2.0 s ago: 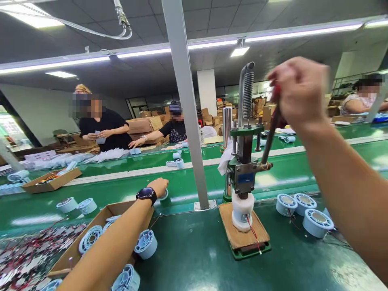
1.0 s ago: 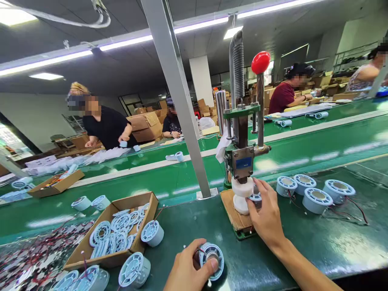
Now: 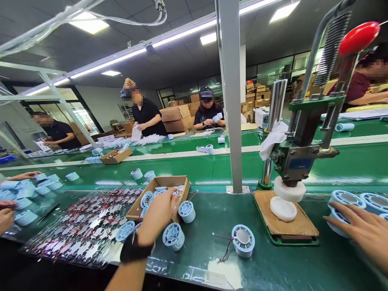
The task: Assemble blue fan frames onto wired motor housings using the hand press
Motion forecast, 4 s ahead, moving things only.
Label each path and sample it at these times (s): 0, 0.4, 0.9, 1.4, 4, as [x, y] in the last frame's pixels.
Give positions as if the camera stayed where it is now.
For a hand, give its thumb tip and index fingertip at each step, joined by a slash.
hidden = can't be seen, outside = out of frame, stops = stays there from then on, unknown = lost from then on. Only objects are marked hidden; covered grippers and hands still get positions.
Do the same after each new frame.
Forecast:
blue wired motor housing: [243, 240] [238, 233] [263, 258] [264, 259] [261, 255]
round blue fan frame: hidden [178, 186] [229, 242] [228, 241] [261, 251]
left hand: [176, 198]/[178, 193] [179, 189]/[180, 190] [226, 244]/[220, 230] [228, 249]/[230, 225] [260, 264]/[255, 235]
right hand: [350, 228]/[328, 219] [242, 261]/[231, 228] [281, 288]/[253, 238] [266, 271]/[260, 237] [283, 271]/[299, 283]

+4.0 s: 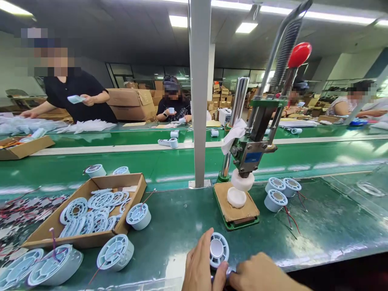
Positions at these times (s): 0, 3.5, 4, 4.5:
blue wired motor housing: [217, 251] hidden hidden [291, 205]
round blue fan frame: [217, 248] hidden hidden [293, 202]
blue wired motor housing: hidden [183, 227] [181, 228] [216, 247]
left hand: [215, 261]/[212, 233] [191, 213]/[175, 212] [100, 201]/[100, 192] [107, 181]/[113, 180]

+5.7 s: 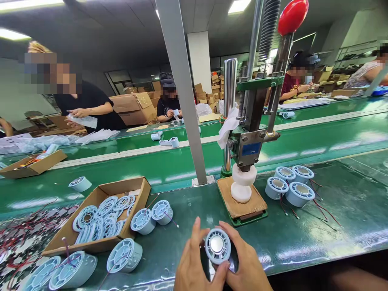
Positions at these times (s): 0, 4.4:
blue wired motor housing: [162, 212] [182, 228]
left hand: [212, 259]/[196, 220] outside
right hand: [225, 259]/[219, 227] [179, 240]/[170, 225]

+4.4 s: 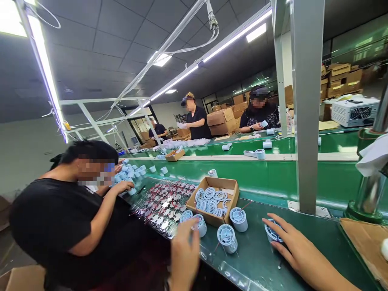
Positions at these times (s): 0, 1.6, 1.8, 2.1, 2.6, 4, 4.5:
blue wired motor housing: [275, 232] [334, 280] [339, 288] [339, 288] [333, 278] [342, 288] [344, 290]
small round motor with wires: hidden hidden [220, 224] [342, 282] outside [343, 285] [344, 286]
right hand: [273, 240]/[262, 222] outside/[317, 272] [342, 280]/[313, 246] [339, 283]/[322, 258] outside outside/[323, 281] outside/[331, 279]

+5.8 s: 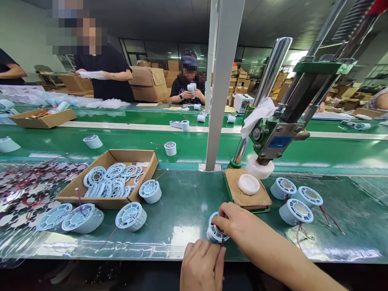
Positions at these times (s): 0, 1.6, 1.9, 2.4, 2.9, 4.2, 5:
blue wired motor housing: [218, 228] [284, 211] [284, 203] [274, 214] [263, 226] [239, 226] [237, 225]
blue wired motor housing: hidden [180, 155] [180, 148] [181, 183] [179, 176] stops
round blue fan frame: hidden hidden hidden hidden [116, 161] [217, 252] [206, 230]
left hand: [219, 250]/[221, 259] [186, 150]/[187, 144] [186, 148]/[186, 142] [182, 180]/[173, 173] [124, 161]/[125, 159] [213, 218]/[220, 215] [200, 221]/[208, 224]
right hand: [232, 231]/[219, 233] [279, 217]/[280, 200] [280, 210]/[280, 195] unknown

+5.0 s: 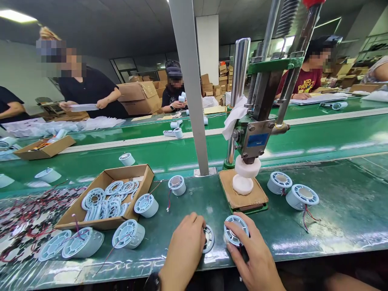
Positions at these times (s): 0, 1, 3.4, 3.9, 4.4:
blue wired motor housing: [236, 230] [232, 236] [251, 187] [266, 177] [292, 199]
round blue fan frame: [206, 238] [232, 232] [252, 183] [266, 174] [293, 195]
round blue fan frame: hidden hidden [122, 192] [178, 233] [179, 233]
left hand: [199, 231]/[207, 232] [225, 252]/[235, 214] [128, 194]/[124, 194] [174, 242]/[176, 234] [177, 246]/[183, 224]
right hand: [232, 246]/[226, 227] [238, 244]/[241, 215] [245, 184]/[257, 165] [259, 182]/[257, 170] [259, 209]/[253, 192]

